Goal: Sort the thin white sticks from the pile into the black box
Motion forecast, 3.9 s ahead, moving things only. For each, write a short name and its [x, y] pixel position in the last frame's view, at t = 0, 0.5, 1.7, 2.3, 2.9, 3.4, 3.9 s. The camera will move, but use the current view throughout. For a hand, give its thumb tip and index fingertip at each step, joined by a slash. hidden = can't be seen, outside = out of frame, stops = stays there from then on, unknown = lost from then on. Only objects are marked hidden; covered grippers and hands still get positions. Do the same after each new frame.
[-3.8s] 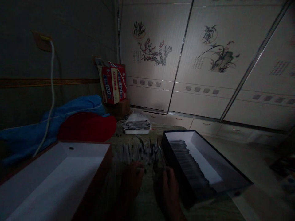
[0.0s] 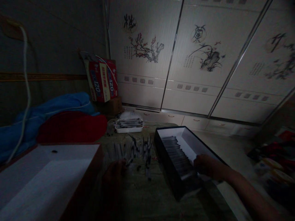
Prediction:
thin white pen-like stick: hidden hidden [134, 168] [115, 161] [115, 161] [121, 162] [120, 163]
left hand: [120, 161]/[124, 163] [118, 161]/[122, 161] [128, 172]/[133, 162] [119, 163]/[121, 166] [121, 161]/[121, 166] [114, 161]/[118, 160] [115, 163]/[118, 160]
right hand: [200, 169]/[199, 174] [192, 173]/[192, 178] [142, 172]/[141, 172] [141, 157]/[140, 156] [144, 159]/[143, 158] [155, 166]/[154, 165] [154, 167]/[153, 167]

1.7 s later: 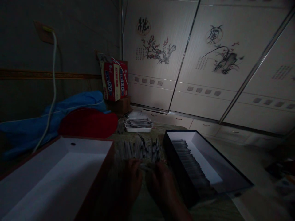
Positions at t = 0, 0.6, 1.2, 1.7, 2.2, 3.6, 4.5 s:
thin white pen-like stick: [144, 167] [126, 158] [127, 158] [131, 160] [131, 160] [133, 161] [140, 164]
left hand: [138, 170]/[143, 162] [131, 161]/[132, 164] [132, 159]/[132, 164] [125, 158]/[128, 157] [126, 160]/[129, 157] [138, 161]/[136, 161] [142, 163]/[141, 164]
right hand: [153, 172]/[151, 172] [151, 157]/[150, 156] [154, 159]/[152, 158] [167, 168]/[165, 167] [166, 169]/[164, 168] [154, 169]/[150, 167] [154, 171]/[151, 169]

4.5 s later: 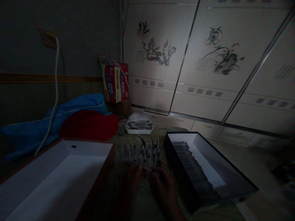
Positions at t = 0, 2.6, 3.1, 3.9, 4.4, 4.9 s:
thin white pen-like stick: [140, 167] [142, 168] [142, 168] [163, 162] [167, 159] [152, 170]
left hand: [143, 166]/[141, 166] [145, 166]/[144, 167] [145, 166]/[144, 167] [146, 166]/[147, 164] [149, 160]/[152, 161] unknown
right hand: [155, 174]/[152, 172] [155, 176]/[152, 181] [155, 175]/[152, 181] [164, 171]/[161, 165] [168, 168]/[165, 164] [155, 178]/[151, 177]

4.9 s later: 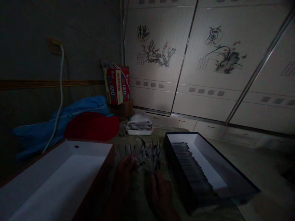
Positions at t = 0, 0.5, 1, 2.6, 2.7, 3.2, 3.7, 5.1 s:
thin white pen-like stick: [150, 169] [141, 170] [143, 172] [166, 150] [178, 148] [202, 183] [200, 184] hidden
right hand: [153, 178]/[149, 177] [148, 182]/[146, 188] [147, 181]/[146, 186] [174, 164]/[166, 163] [187, 160]/[181, 160] [212, 186]/[212, 193] [202, 176]/[206, 184] [152, 169]/[153, 169]

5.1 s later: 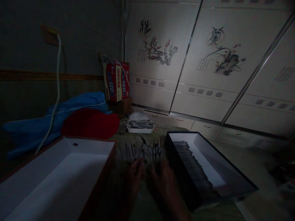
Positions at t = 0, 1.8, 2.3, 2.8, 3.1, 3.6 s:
thin white pen-like stick: [137, 167] [137, 165] [132, 160] [132, 161] [131, 160] [135, 163]
left hand: [143, 162]/[143, 160] [136, 168]/[135, 163] [140, 166]/[139, 164] [134, 164]/[133, 161] [134, 163]/[134, 161] [142, 162]/[140, 164]
right hand: [154, 168]/[156, 168] [166, 180]/[163, 181] [162, 179]/[159, 180] [156, 176]/[151, 178] [152, 171]/[149, 169] [156, 173]/[153, 171]

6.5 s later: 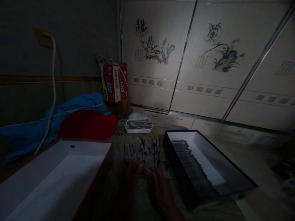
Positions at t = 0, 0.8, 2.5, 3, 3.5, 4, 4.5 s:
thin white pen-like stick: [141, 167] [141, 166] [157, 162] [158, 164] [157, 164] stops
left hand: [144, 163]/[142, 165] [142, 164]/[142, 165] [137, 182]/[136, 174] [137, 183]/[135, 174] [131, 179]/[135, 173] [137, 170]/[138, 167] [141, 170]/[142, 166]
right hand: [154, 176]/[150, 178] [154, 176]/[150, 179] [160, 173]/[158, 167] [159, 173]/[156, 169] stops

